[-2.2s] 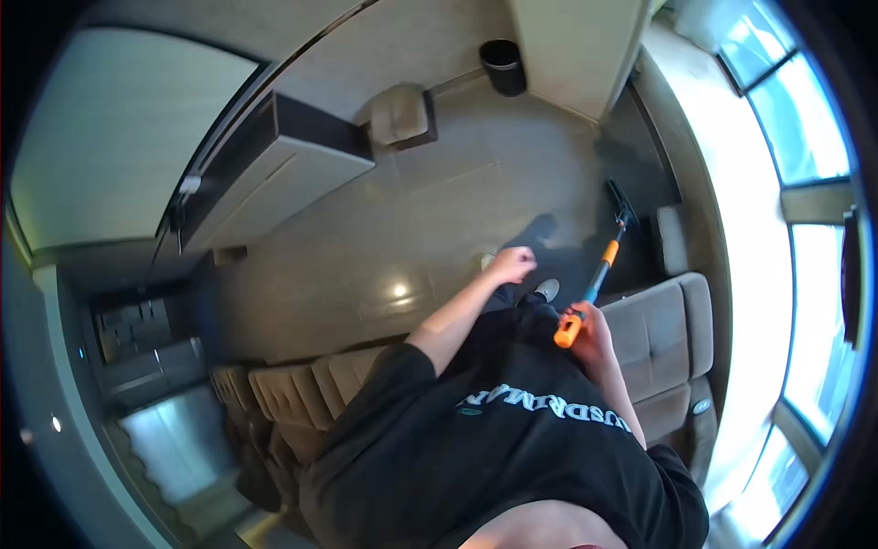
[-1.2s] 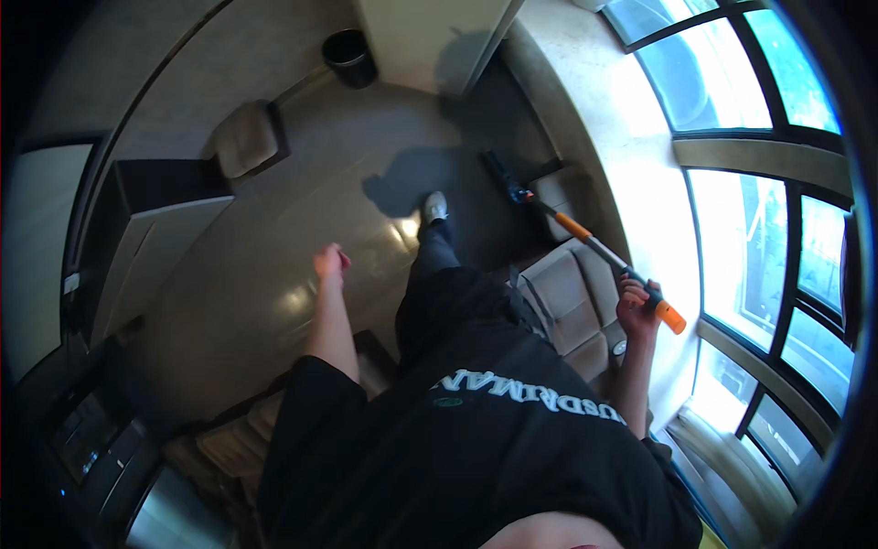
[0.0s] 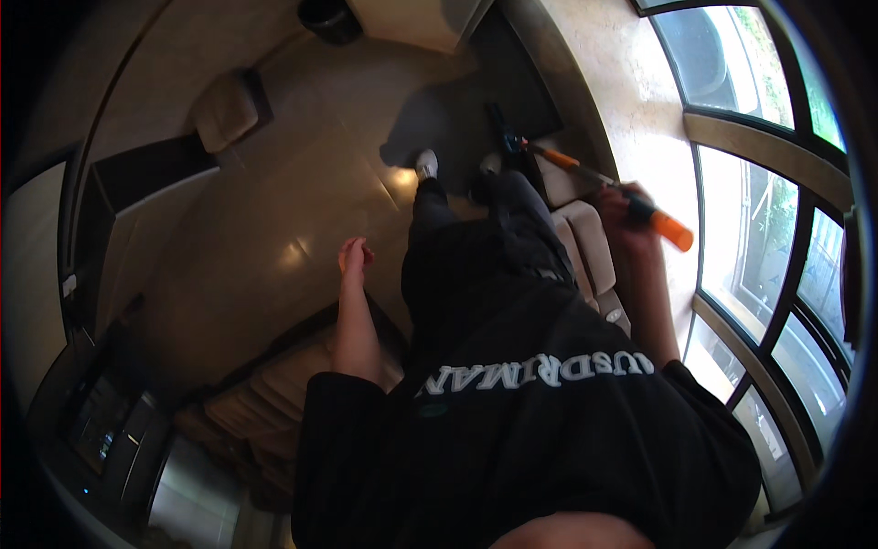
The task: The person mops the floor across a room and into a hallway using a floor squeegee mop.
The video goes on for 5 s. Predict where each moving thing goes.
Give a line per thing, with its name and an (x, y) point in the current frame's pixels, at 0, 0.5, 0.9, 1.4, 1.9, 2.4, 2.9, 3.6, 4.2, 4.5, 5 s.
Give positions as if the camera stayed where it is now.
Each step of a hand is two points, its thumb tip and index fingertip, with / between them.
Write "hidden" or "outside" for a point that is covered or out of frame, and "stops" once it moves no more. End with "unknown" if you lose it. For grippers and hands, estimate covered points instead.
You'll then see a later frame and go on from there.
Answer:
squeegee mop with orange and teal handle: (560, 159) (590, 152) (569, 164) (563, 173) (557, 170) (535, 172) (470, 244) (279, 360) (324, 280) (348, 241) (353, 232)
left hand: (363, 241)/(362, 242) (397, 267)/(398, 265) (338, 243)/(339, 243) (343, 225)/(343, 226) (351, 245)/(351, 244) (353, 243)/(353, 242) (362, 291)/(362, 290) (436, 339)/(438, 334) (441, 313)/(442, 307) (461, 260)/(464, 259) (501, 257)/(504, 252)
right hand: (627, 187)/(614, 186) (655, 151)/(654, 158) (641, 175)/(639, 183) (633, 197)/(632, 204) (614, 181)/(612, 188) (581, 173)/(579, 177) (512, 246)/(518, 250) (285, 352)/(291, 349) (378, 266)/(379, 261) (422, 220)/(424, 216) (456, 203)/(447, 196)

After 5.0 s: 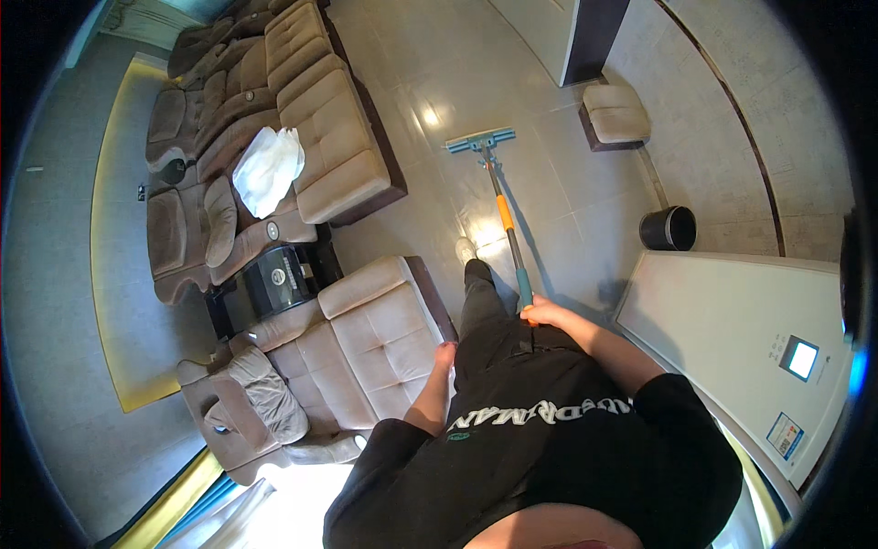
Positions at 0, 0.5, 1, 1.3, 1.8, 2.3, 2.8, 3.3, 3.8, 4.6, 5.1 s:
squeegee mop with orange and teal handle: (505, 214) (496, 191) (477, 141) (481, 120) (474, 77) (452, 54) (428, 38) (415, 16) outside outside outside
left hand: (454, 343)/(457, 345) (451, 305)/(457, 306) (417, 213)/(418, 214) (418, 200)/(419, 201) (472, 124)/(474, 126) (421, 93)/(423, 94) (393, 67)/(395, 70) (394, 50)/(397, 52) (377, 11)/(379, 12) (347, 8)/(348, 9) outside
right hand: (520, 314)/(522, 305) (533, 290)/(535, 288) (522, 218)/(526, 227) (527, 199)/(529, 197) (514, 138)/(520, 135) (482, 102)/(489, 102) (458, 70)/(466, 68) (439, 33)/(445, 32) (410, 8)/(417, 6) outside outside

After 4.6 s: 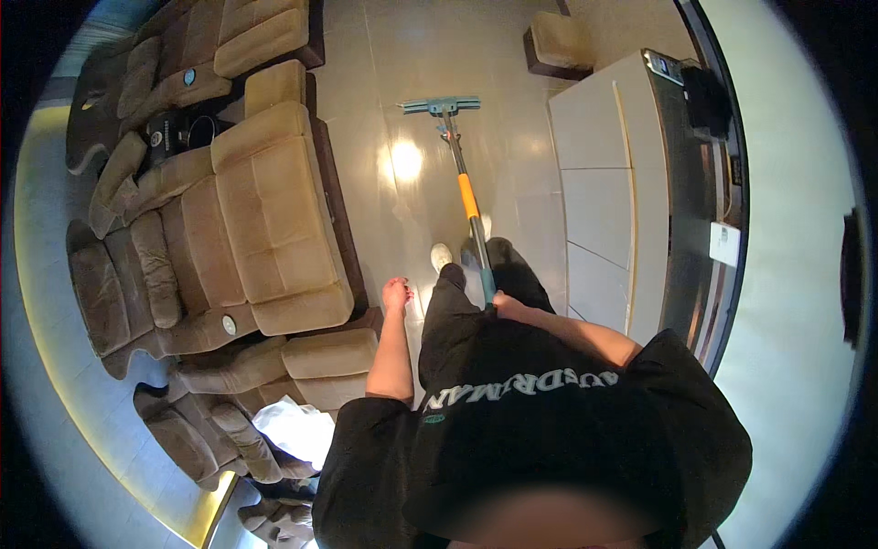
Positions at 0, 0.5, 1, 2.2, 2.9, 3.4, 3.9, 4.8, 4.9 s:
squeegee mop with orange and teal handle: (469, 196) (450, 119) (437, 42) outside outside outside outside outside outside
left hand: (404, 280)/(405, 279) (397, 211)/(399, 212) (440, 68)/(444, 76) outside outside outside outside outside outside
right hand: (485, 308)/(489, 306) (471, 235)/(482, 228) (447, 137)/(452, 140) outside outside outside outside outside outside

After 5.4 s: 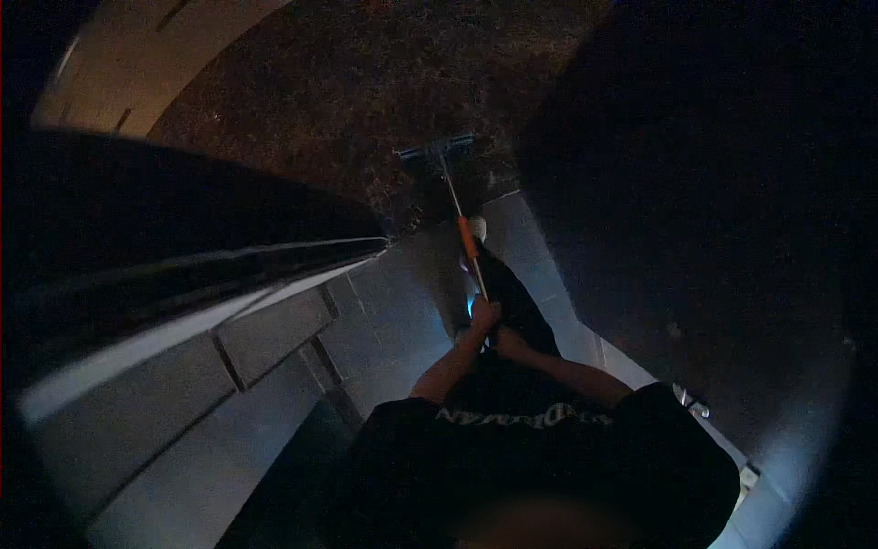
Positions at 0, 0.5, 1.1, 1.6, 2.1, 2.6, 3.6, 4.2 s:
squeegee mop with orange and teal handle: (468, 239) (461, 145) (431, 69) (401, 22) outside (459, 8) outside outside
left hand: (496, 305)/(486, 304) (496, 214)/(487, 208) (466, 110)/(457, 118) (424, 65)/(420, 71) (421, 43)/(419, 47) (497, 43)/(501, 48) outside outside/(413, 4)
right hand: (487, 345)/(491, 334) (493, 241)/(492, 236) (463, 134)/(459, 128) (414, 62)/(421, 65) (409, 21)/(415, 27) (516, 43)/(516, 48) outside outside

